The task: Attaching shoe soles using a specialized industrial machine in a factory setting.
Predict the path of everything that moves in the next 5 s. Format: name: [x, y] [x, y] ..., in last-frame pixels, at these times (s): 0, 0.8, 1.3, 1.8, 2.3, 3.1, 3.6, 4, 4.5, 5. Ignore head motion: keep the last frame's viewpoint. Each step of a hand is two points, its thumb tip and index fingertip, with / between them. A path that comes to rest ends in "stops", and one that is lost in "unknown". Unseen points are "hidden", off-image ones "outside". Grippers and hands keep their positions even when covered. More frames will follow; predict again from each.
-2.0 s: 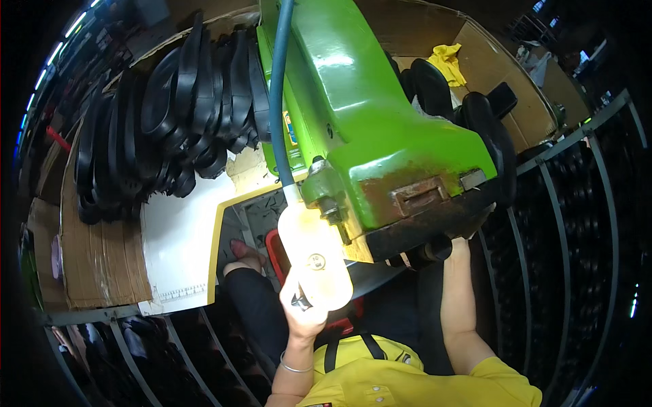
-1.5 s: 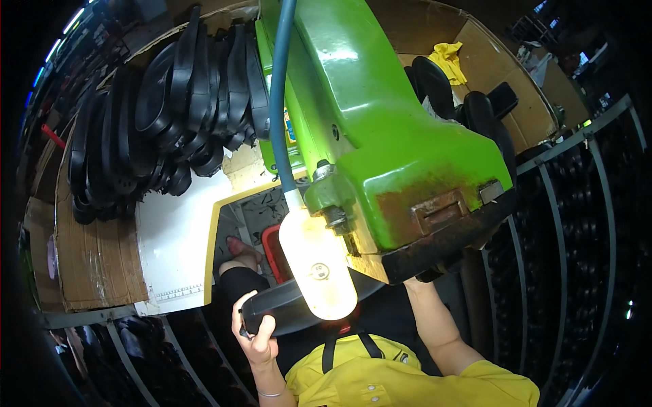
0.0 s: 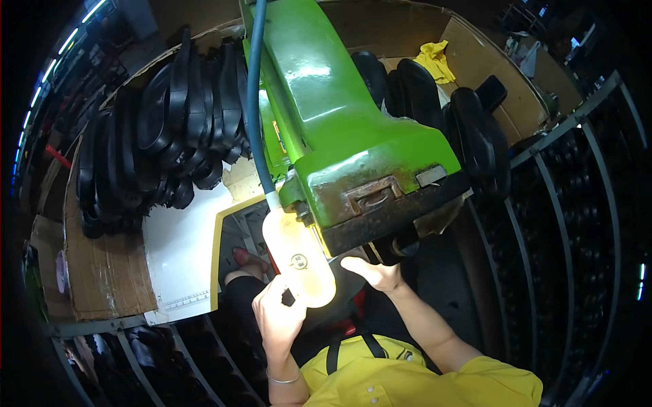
black rubber shoe sole: [331, 290] [342, 286] [370, 298] [383, 301] [398, 289] [381, 265] [374, 276] [314, 301] [348, 264] [338, 304]
left hand: [305, 290]/[298, 284] [326, 284]/[313, 273] [351, 263]/[350, 268] [348, 274]/[339, 264] [353, 265]/[341, 250] [329, 281]/[319, 274] [319, 280]/[312, 266] [258, 308]/[246, 291] [352, 271]/[332, 259] [321, 289]/[309, 275]
right hand: [347, 262]/[355, 238] [346, 257]/[357, 247] [376, 330]/[371, 315] [414, 309]/[414, 294] [431, 297]/[430, 287] [432, 236]/[436, 217] [439, 221]/[442, 210] [370, 261]/[374, 248] [374, 253]/[383, 230] [338, 275]/[362, 254]

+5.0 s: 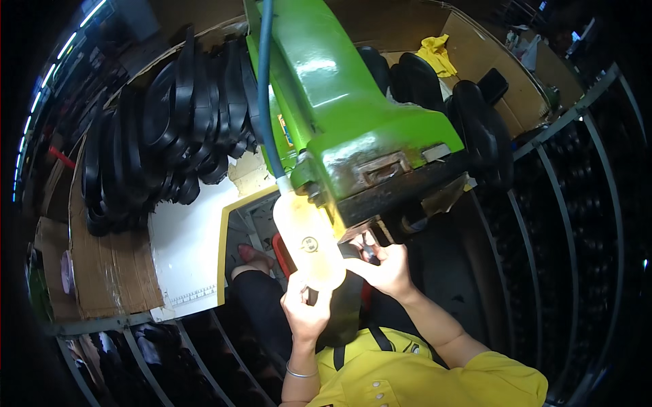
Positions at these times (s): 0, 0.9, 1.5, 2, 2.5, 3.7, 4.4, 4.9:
black rubber shoe sole: [344, 295] [366, 277] [389, 268] [408, 262] [444, 246] [499, 269] [514, 174] [483, 144]
left hand: [327, 281]/[315, 267] [333, 281]/[311, 259] [348, 275]/[329, 252] [349, 270]/[329, 242] [389, 265]/[375, 248] [466, 286]/[472, 258] [488, 232]/[487, 217] [274, 257]/[274, 255]
right hand: [345, 266]/[368, 244] [397, 291]/[401, 276] [437, 279]/[447, 268] [450, 267]/[469, 258] [455, 261]/[471, 246] [521, 275]/[515, 256] [516, 177]/[525, 162] [496, 143]/[501, 138]

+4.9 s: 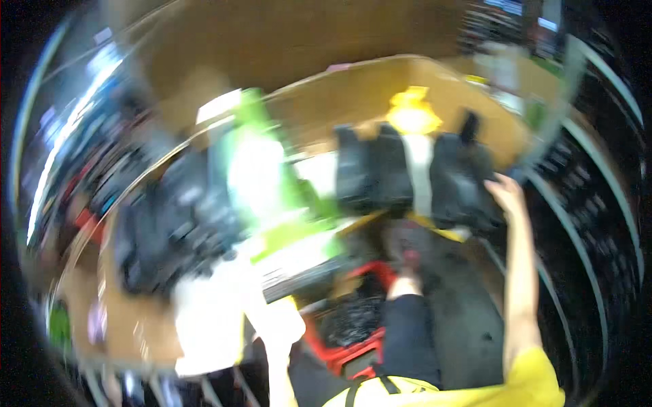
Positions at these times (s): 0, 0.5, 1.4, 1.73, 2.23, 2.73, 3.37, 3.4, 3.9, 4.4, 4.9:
black rubber shoe sole: [483, 185] [497, 176] stops
black rubber shoe sole: [195, 175] [195, 175] [195, 175] [195, 175] [195, 199] [309, 356] [385, 330] [385, 330] [388, 346] [414, 315] [376, 321]
left hand: [290, 317]/[291, 315] [191, 247]/[170, 244] [158, 258]/[142, 262] [185, 244]/[169, 241] [213, 241]/[194, 230] [292, 400]/[296, 394] [363, 319]/[355, 312] [364, 315]/[357, 310] [344, 320]/[342, 331] [349, 323]/[341, 308] [337, 337]/[321, 315]
right hand: [495, 180]/[501, 173] [506, 208]/[511, 197] [462, 249]/[465, 240] [452, 264]/[455, 257] [415, 304]/[416, 298] [356, 298]/[336, 313] [406, 353]/[408, 333] [403, 355]/[404, 336] [422, 362]/[420, 350] [464, 297]/[466, 285] [435, 265]/[443, 252]

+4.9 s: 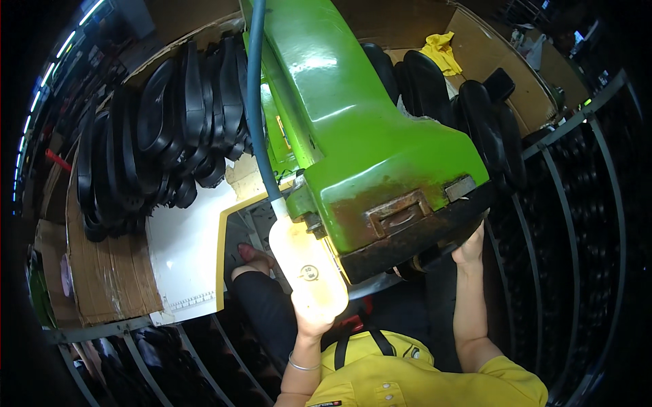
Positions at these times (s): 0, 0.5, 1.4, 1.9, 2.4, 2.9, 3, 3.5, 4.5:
black rubber shoe sole: [392, 273] [418, 260] [359, 288] [341, 311] [367, 294] [356, 290] [370, 287] [383, 295] [406, 269]
left hand: [341, 290]/[321, 263] [366, 268]/[358, 253] [291, 306]/[286, 289] [309, 353]/[305, 327] [355, 269]/[349, 260] [348, 273]/[332, 251] [354, 268]/[328, 239] [341, 287]/[328, 265] [347, 272]/[335, 251]
right hand: [453, 216]/[460, 203] [472, 227]/[475, 217] [420, 243]/[421, 218] [361, 258]/[367, 231] [392, 250]/[398, 239] [364, 282]/[370, 250] [361, 311]/[363, 280] [423, 305]/[422, 288] [468, 204]/[467, 192]

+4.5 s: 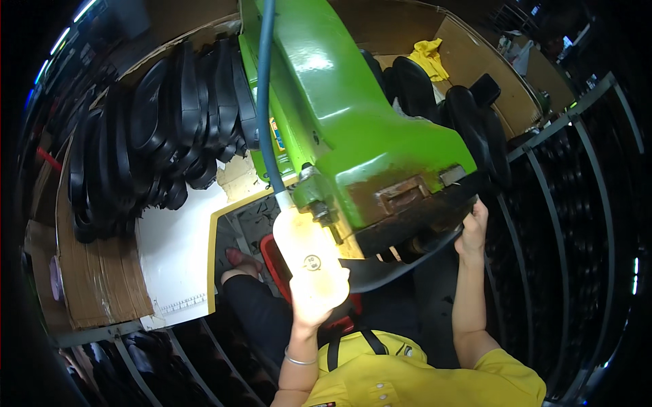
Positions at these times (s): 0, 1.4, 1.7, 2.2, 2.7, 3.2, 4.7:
black rubber shoe sole: [397, 267] [352, 277] [358, 299] [377, 295] [542, 136] [407, 68] [374, 70]
black rubber shoe sole: [185, 94] [185, 94] [185, 94] [185, 94] [185, 94] [185, 94] [381, 288]
left hand: [339, 272]/[327, 251] [338, 284]/[325, 279] [337, 284]/[323, 273] [323, 276]/[318, 267] [340, 276]/[328, 253] [218, 201]/[206, 189] [359, 265]/[349, 267]
right hand: [455, 204]/[454, 192] [350, 258]/[381, 233] [339, 266]/[370, 241] [334, 268]/[360, 242] [488, 192]/[490, 181] [379, 93]/[381, 95] [387, 318]/[383, 299]

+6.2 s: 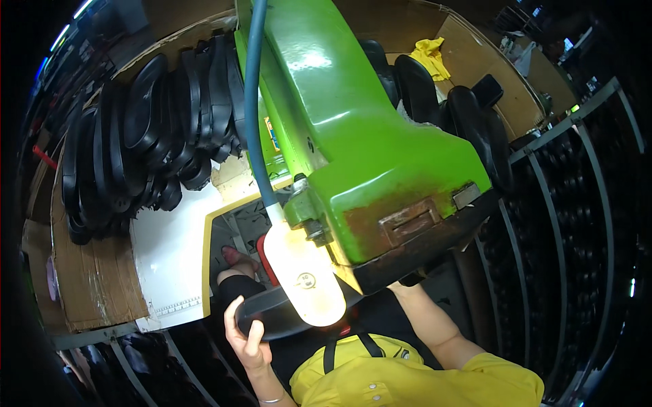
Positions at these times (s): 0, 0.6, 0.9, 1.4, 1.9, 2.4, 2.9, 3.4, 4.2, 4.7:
black rubber shoe sole: [306, 305] [358, 294] [374, 300] [398, 298] [364, 292] [373, 283] [365, 290] [381, 289] [353, 291] [354, 305]
left hand: [264, 322]/[242, 299] [351, 261]/[342, 255] [360, 257]/[354, 259] [346, 270]/[337, 258] [326, 290]/[312, 273] [346, 265]/[336, 256] [323, 275]/[311, 272] [317, 288]/[304, 267] [332, 309]/[311, 278] [321, 288]/[312, 277]
right hand: [368, 250]/[372, 228] [361, 259]/[370, 233] [360, 329]/[358, 305] [427, 303]/[428, 288] [438, 228]/[443, 207] [416, 271]/[408, 260] [438, 259]/[440, 242] [438, 232]/[440, 217] [353, 277]/[361, 254] [336, 271]/[368, 245]

